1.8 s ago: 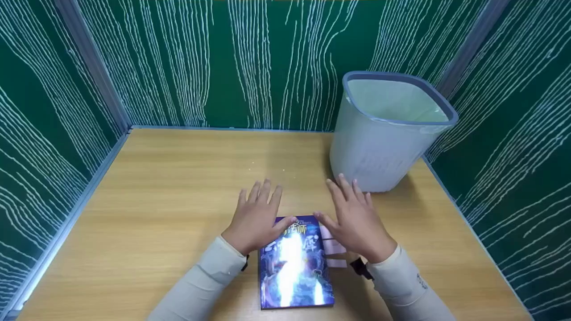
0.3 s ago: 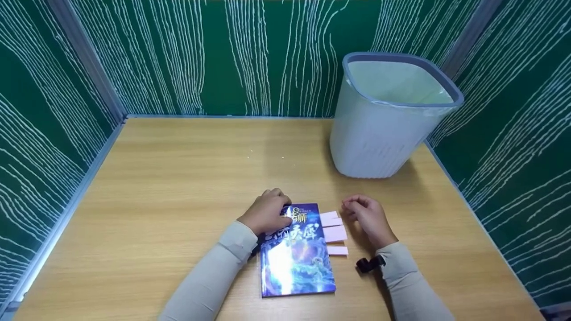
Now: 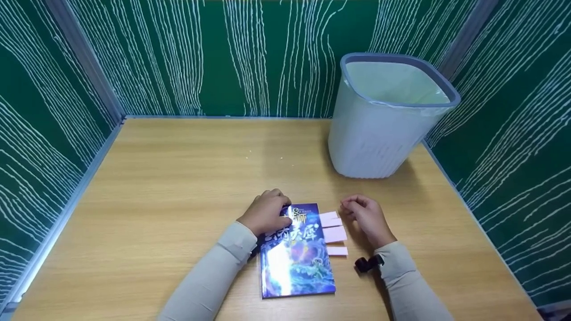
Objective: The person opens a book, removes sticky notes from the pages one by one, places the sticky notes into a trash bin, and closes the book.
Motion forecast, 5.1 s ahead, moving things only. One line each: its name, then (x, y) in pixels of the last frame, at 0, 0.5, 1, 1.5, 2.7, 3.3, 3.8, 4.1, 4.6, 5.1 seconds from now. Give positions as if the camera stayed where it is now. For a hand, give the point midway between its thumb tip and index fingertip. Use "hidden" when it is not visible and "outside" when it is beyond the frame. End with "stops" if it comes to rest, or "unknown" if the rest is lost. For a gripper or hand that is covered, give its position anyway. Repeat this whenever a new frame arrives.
blue illustrated paperback book: (296, 250) (296, 250) (296, 250) (296, 249) (287, 252) (272, 253) (287, 230) stops
left hand: (302, 211) (303, 210) (303, 210) (303, 209) (270, 198) (248, 209) (263, 191) stops
right hand: (355, 200) (356, 201) (357, 201) (355, 202) (324, 211) (309, 219) (337, 214) (340, 214) (340, 209) (311, 209)

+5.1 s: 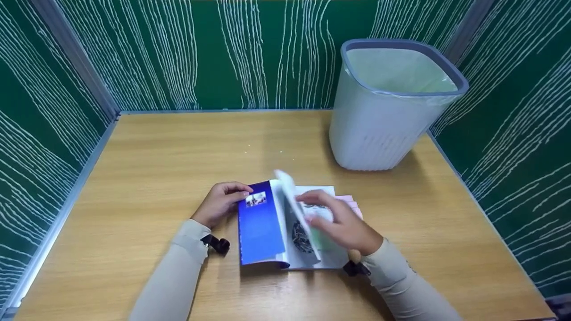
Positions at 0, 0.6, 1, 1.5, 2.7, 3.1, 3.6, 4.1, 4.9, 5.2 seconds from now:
green square sticky note: (319, 237) (319, 237) (319, 237) (317, 236) (314, 227) (314, 224) (320, 214) (323, 212) (329, 203) (330, 196)
right hand: (313, 206) (281, 232) (314, 237) (322, 237) (331, 225) (335, 219) (342, 211) (343, 208) (351, 200) (353, 194)

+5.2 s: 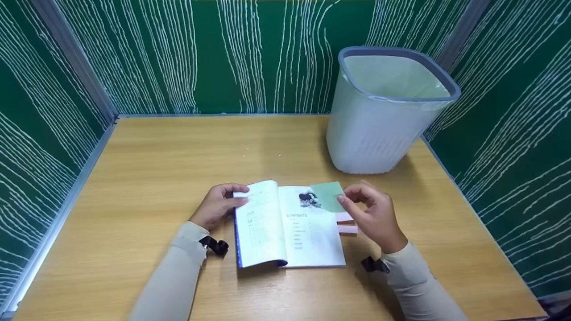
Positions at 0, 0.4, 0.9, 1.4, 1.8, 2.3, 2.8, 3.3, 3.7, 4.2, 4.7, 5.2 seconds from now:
green square sticky note: (329, 197) (339, 166) (361, 121) (379, 85) (387, 70) (381, 75) (383, 79) (383, 80) (383, 80) (371, 91) hidden hidden
right hand: (352, 195) (364, 167) (386, 122) (401, 91) (406, 76) (401, 78) (401, 81) stops

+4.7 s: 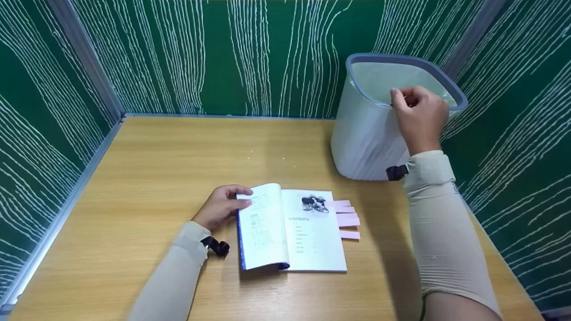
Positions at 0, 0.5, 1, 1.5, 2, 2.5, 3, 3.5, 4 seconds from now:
right hand: (408, 91) (408, 92) (411, 93) (400, 124) (375, 164) (363, 185) (356, 197) (354, 200) (355, 201)

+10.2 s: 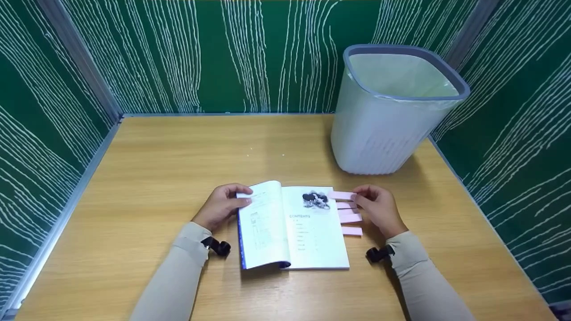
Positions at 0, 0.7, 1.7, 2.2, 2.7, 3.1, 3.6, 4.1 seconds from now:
narrow pink sticky note strip: (342, 195) (344, 191) (347, 184) (347, 174) (354, 161) (364, 149) (379, 131) (390, 111)
right hand: (364, 192) (365, 190) (370, 184) (369, 175) (379, 162) (391, 151) (407, 134) (421, 113)

